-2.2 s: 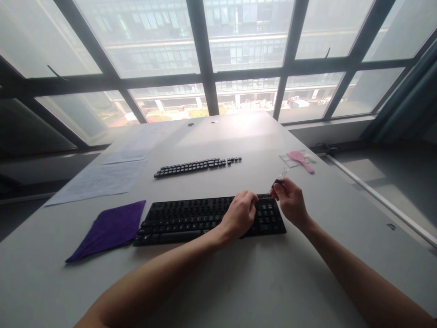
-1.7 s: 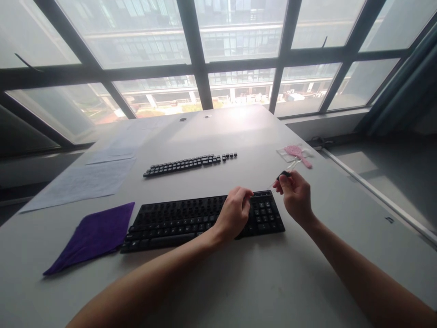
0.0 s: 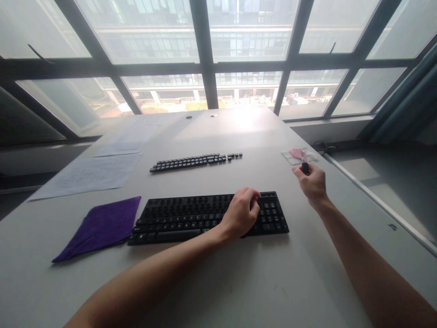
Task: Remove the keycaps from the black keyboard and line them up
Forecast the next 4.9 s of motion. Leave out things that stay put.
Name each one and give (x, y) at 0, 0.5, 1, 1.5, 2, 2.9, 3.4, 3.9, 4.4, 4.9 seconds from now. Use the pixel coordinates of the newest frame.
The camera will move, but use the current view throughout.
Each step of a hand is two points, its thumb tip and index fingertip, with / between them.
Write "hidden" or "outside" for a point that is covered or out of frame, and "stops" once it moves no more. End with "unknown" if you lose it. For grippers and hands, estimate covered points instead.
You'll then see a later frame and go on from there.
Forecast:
wire keycap puller with black handle: (305, 168) (318, 164) (335, 160) (336, 161) (277, 184) (270, 195) (275, 190) (275, 186) (280, 182) (279, 183)
left hand: (255, 202)/(262, 201) (256, 202)/(261, 201) (255, 201)/(261, 200) (255, 201)/(262, 201) (253, 200)/(260, 201) (267, 212)/(264, 208) (268, 205)/(267, 204) (268, 204)/(268, 196) (269, 205)/(273, 201) (233, 157)/(232, 156)

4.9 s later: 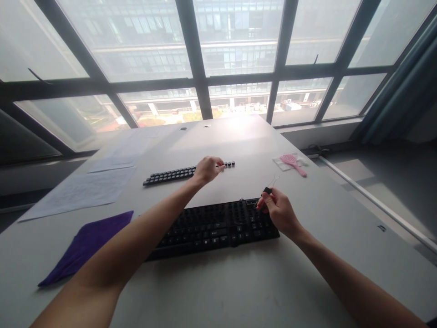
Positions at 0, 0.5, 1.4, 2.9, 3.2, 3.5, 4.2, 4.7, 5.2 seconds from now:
left hand: (225, 167)/(224, 166) (229, 166)/(229, 166) (227, 165)/(226, 164) (265, 213)/(264, 211) (265, 208)/(263, 206) (265, 210)/(266, 200) (259, 209)/(263, 208) (260, 206)/(262, 205) (259, 198)/(262, 197)
right hand: (262, 192)/(263, 201) (262, 193)/(262, 202) (267, 187)/(267, 196) (266, 202)/(267, 206) (267, 198)/(266, 201) (265, 195)/(265, 197) (265, 190)/(266, 193) stops

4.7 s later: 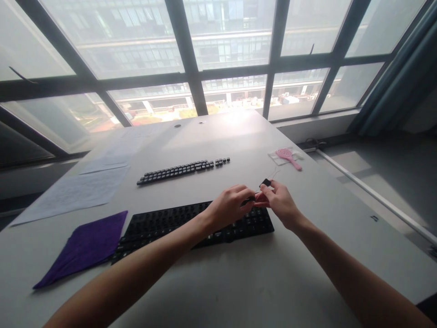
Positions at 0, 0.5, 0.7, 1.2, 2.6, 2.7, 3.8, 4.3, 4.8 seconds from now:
wire keycap puller with black handle: (266, 183) (268, 181) (271, 180) (271, 178) (283, 174) (284, 175) (267, 206) (265, 190) (234, 164)
small black keycap: (251, 198) (252, 196) (234, 165) (226, 164) stops
left hand: (253, 202)/(256, 201) (252, 194)/(256, 193) (233, 167)/(233, 165) (226, 167)/(228, 167) (251, 191)/(251, 195) (255, 208)/(255, 212) (253, 238)/(258, 230) stops
right hand: (259, 185)/(260, 189) (262, 184)/(261, 187) (265, 181)/(264, 185) (265, 179)/(265, 184) (279, 176)/(276, 179) (279, 178)/(276, 179) (260, 206)/(267, 214) (255, 191)/(263, 195) (227, 165)/(235, 168)

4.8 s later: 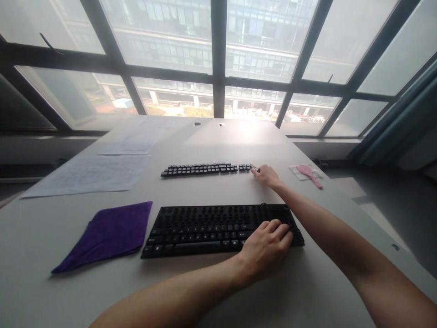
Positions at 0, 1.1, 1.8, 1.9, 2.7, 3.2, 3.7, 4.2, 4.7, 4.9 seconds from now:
wire keycap puller with black handle: (258, 170) (255, 168) (266, 188) (263, 193) (213, 210) (180, 230) (180, 230) (187, 219) (193, 216) (194, 216)
wide black keycap: hidden hidden hidden hidden hidden hidden hidden (156, 255) (150, 239) (147, 198)
left hand: (288, 245)/(292, 237) (288, 245)/(291, 236) (266, 240)/(264, 238) (230, 227)/(235, 224) (158, 252)/(167, 244) (150, 255)/(160, 252) (158, 264)/(161, 254) (160, 259)/(165, 255) (149, 242)/(154, 237) (150, 199)/(152, 195)
right hand: (252, 170)/(257, 175) (248, 169)/(254, 172) (260, 177)/(265, 190) (257, 183)/(263, 197) (208, 209)/(207, 204) (175, 230)/(183, 230) (177, 229)/(184, 230) (187, 212)/(184, 219) (191, 209)/(191, 216) (191, 209)/(192, 216)

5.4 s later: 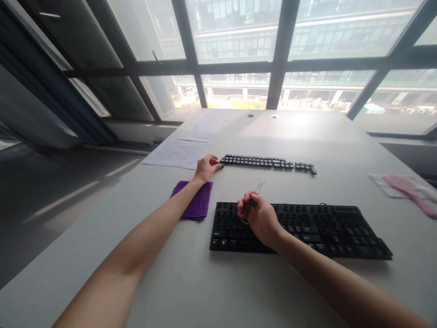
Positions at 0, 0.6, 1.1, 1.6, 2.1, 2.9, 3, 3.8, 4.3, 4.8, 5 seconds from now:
wire keycap puller with black handle: (252, 202) (252, 203) (248, 202) (242, 206) (230, 208) (227, 224) (232, 219) (237, 217) (232, 224) (238, 215) (239, 212)
left hand: (221, 166)/(218, 161) (221, 165)/(218, 160) (218, 159)/(218, 154) (224, 218)/(224, 219) (222, 215)/(227, 217) (221, 217)/(227, 218) (223, 219)/(227, 222) (231, 228)/(233, 230) (230, 226)/(231, 230) (231, 228)/(234, 228) (231, 229)/(234, 225)
right hand: (250, 196)/(250, 202) (249, 197)/(249, 203) (249, 195)/(240, 197) (235, 207)/(235, 212) (224, 213)/(225, 219) (224, 228)/(224, 231) (227, 224)/(228, 228) (232, 221)/(231, 228) (230, 226)/(229, 233) (232, 221)/(231, 227) (231, 219)/(232, 225)

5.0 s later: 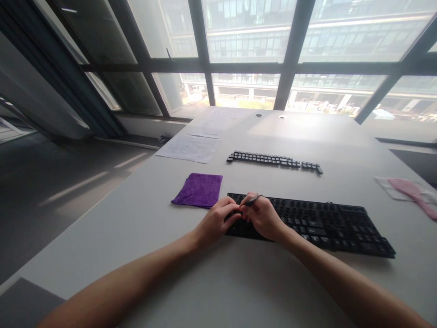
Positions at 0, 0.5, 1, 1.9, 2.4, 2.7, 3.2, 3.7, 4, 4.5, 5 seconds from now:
wire keycap puller with black handle: (249, 202) (244, 210) (253, 200) (256, 192) (273, 191) stops
wide black keycap: hidden hidden hidden (239, 202) (233, 162) (235, 163) (232, 160) (231, 159) (231, 159) (230, 159) hidden
left hand: (241, 217)/(243, 215) (238, 217)/(241, 214) (243, 211)/(244, 205) (241, 206)/(242, 202) (236, 165)/(235, 163) (237, 165)/(238, 163) (235, 163)/(236, 159) (234, 162)/(235, 157) (233, 162)/(234, 157) (233, 161)/(234, 155) (244, 170)/(249, 167)
right hand: (241, 208)/(242, 213) (241, 211)/(240, 215) (248, 203)/(246, 206) (249, 192)/(247, 202) (267, 189)/(264, 201) stops

